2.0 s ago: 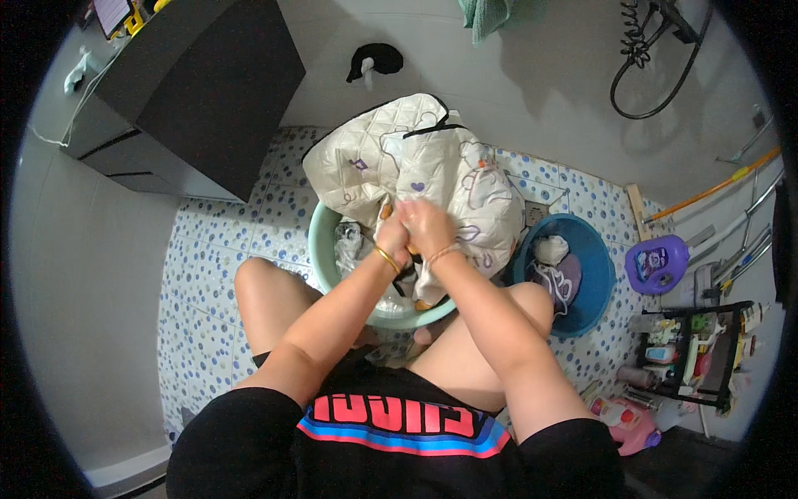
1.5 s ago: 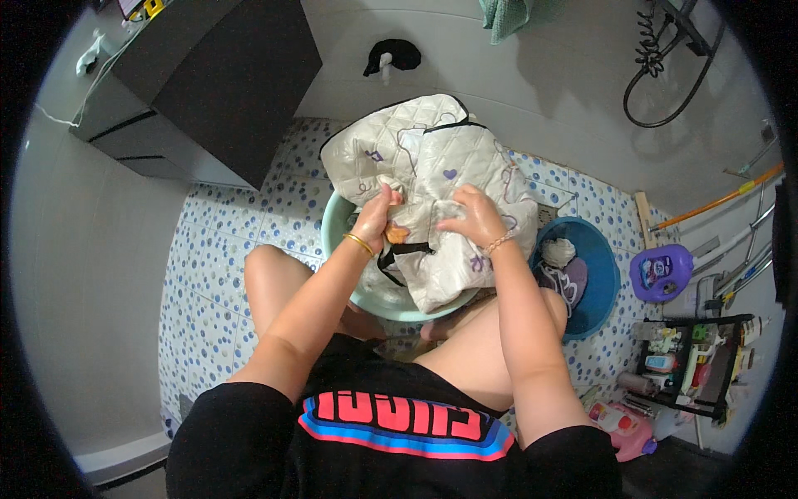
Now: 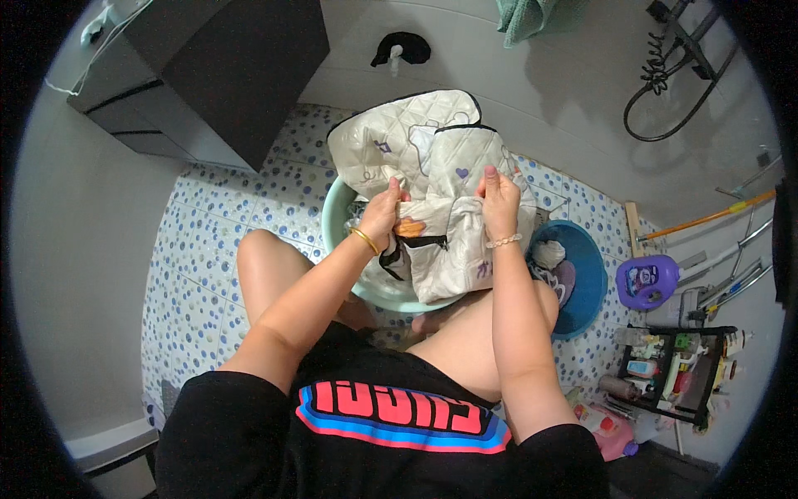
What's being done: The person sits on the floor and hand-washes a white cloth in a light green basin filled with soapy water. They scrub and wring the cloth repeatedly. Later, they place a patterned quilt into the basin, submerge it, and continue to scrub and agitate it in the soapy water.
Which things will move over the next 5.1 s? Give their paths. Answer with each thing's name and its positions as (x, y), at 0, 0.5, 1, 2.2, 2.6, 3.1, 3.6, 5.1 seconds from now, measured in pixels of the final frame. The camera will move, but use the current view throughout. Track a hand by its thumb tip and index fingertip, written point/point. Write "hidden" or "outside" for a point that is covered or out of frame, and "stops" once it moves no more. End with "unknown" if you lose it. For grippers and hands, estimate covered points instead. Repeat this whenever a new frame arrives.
cream patterned quilt with black trim: (434, 190) (435, 188) (435, 191) (426, 187) (423, 190) (426, 181) (445, 192) (442, 142)
light green basin: (399, 240) (399, 240) (399, 240) (399, 240) (399, 240) (404, 225) (407, 226) (401, 155)
left hand: (391, 177)/(407, 202) (401, 242)/(413, 213) (413, 265)/(414, 218) (396, 229)/(389, 211) (386, 221)/(378, 197) (367, 171)/(335, 159) (404, 214)/(413, 195) (368, 197)/(344, 189)
right hand: (490, 166)/(479, 193) (434, 281)/(427, 231) (433, 273)/(422, 231) (432, 237)/(442, 219) (445, 248)/(461, 224) (439, 250)/(450, 228) (395, 163)/(392, 153) (433, 226)/(428, 202)

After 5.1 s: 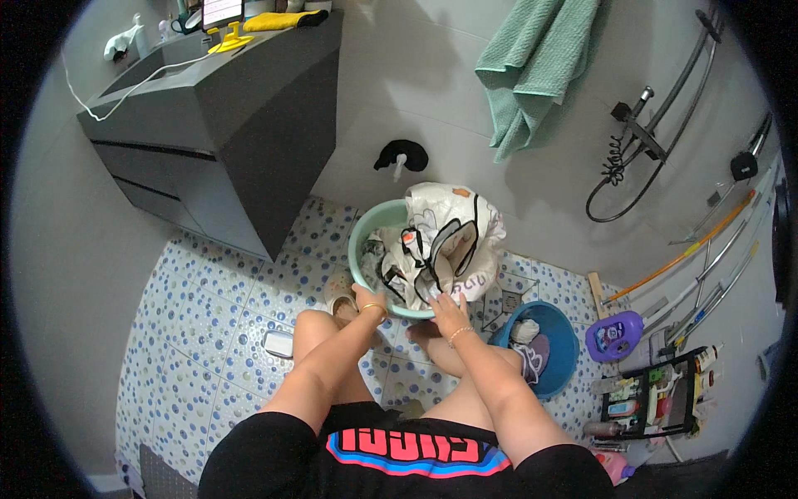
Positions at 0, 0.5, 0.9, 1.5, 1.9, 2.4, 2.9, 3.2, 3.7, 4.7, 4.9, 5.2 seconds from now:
cream patterned quilt with black trim: (443, 247) (435, 221) (428, 222) (433, 227) (428, 227) (429, 228) (430, 245) (430, 257) (432, 240) (420, 212) stops
light green basin: (409, 258) (403, 231) (398, 227) (403, 229) (396, 226) (398, 227) (401, 232) (395, 240) (394, 226) (389, 201) stops
white plastic tap handle: (401, 160) (401, 160) (401, 160) (401, 160) (401, 160) (401, 160) (401, 160) (401, 160) (401, 160) (410, 167) stops
left hand: (380, 294)/(357, 286) (368, 258)/(350, 250) (363, 247)/(348, 237) (362, 231)/(343, 216) (357, 220)/(340, 209) (357, 223)/(342, 213) (352, 226)/(339, 209) (342, 224)/(329, 215) (348, 205)/(333, 201) (355, 217)/(338, 207) stops
right hand: (435, 318)/(431, 298) (425, 281)/(425, 280) (409, 281)/(415, 273) (414, 204)/(408, 189) (408, 204)/(400, 189) (408, 200)/(401, 188) (429, 204)/(440, 200) (428, 209)/(436, 208) (431, 201)/(439, 202) (399, 169)/(412, 171) (402, 172)/(412, 174) (415, 169)/(420, 172)

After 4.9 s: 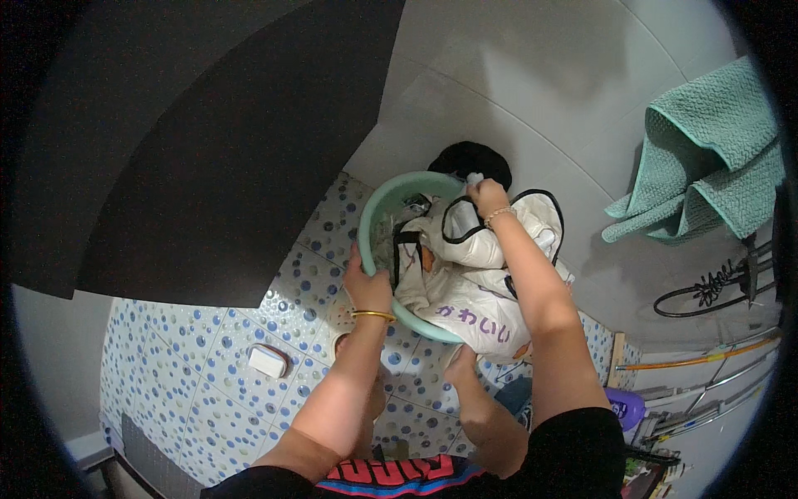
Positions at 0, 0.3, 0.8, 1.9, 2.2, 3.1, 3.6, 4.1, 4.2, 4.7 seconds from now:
right hand: (466, 187)/(478, 192) (486, 188)/(490, 192) (492, 183)/(500, 187) (428, 257)/(432, 243) (433, 261)/(413, 243) (406, 246)/(404, 212) (488, 202)/(497, 187) (489, 189)/(490, 192) (485, 188)/(486, 192) (466, 207)/(474, 196)

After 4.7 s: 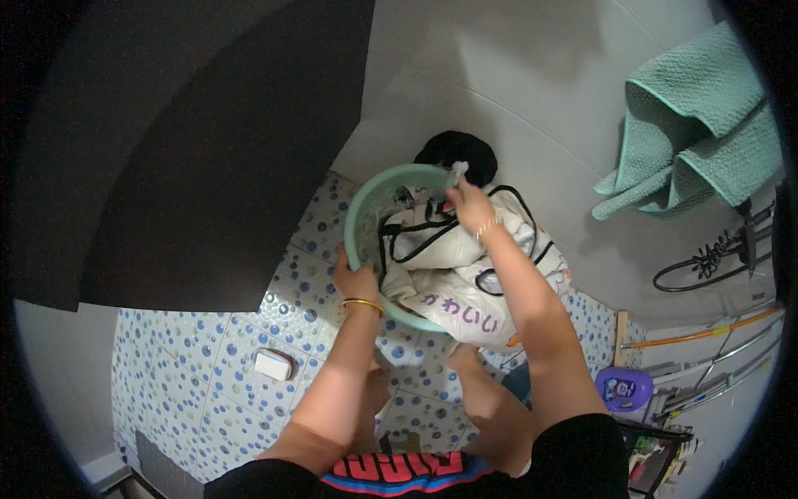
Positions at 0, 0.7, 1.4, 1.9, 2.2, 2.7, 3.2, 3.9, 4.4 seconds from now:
cream patterned quilt with black trim: (469, 267) (484, 259) (488, 251) (484, 280) (488, 293) (482, 283) (476, 303) (471, 383) (463, 380)
light green basin: (424, 247) (413, 240) (426, 261) (424, 282) (429, 284) (420, 275) (413, 303) (414, 378) (411, 401)
left hand: (369, 267)/(347, 240) (365, 272)/(343, 244) (394, 283)/(356, 251) (383, 311)/(356, 275) (384, 331)/(355, 308) (370, 426)/(350, 382) (347, 498)/(339, 470) (403, 432)/(384, 396) (415, 429)/(407, 392)
right hand: (451, 193)/(459, 181) (465, 325)/(447, 325) (484, 296)/(487, 291) (472, 333)/(474, 325) (460, 343)/(463, 335) (456, 327)/(449, 323) (448, 357)/(443, 351) (457, 428)/(447, 424) (429, 430)/(427, 389)

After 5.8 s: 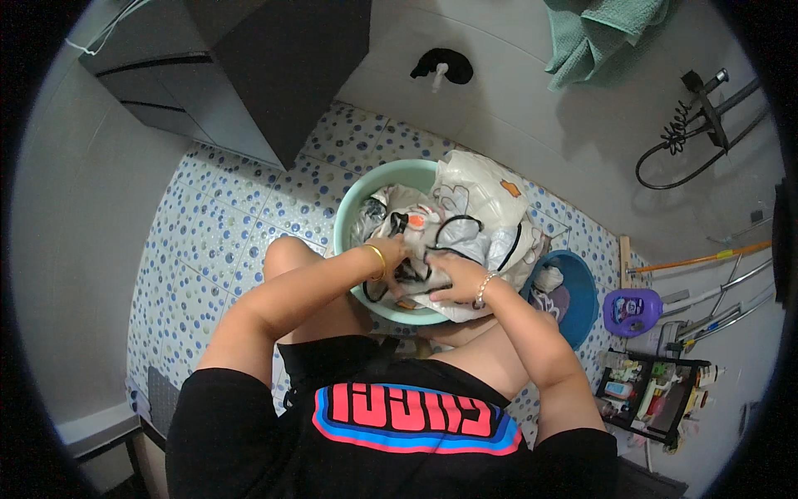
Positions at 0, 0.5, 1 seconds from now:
left hand: (393, 293)/(410, 244) (397, 273)/(406, 226) (404, 257)/(403, 228)
right hand: (433, 290)/(433, 251) (421, 282)/(418, 230) (419, 249)/(417, 234)

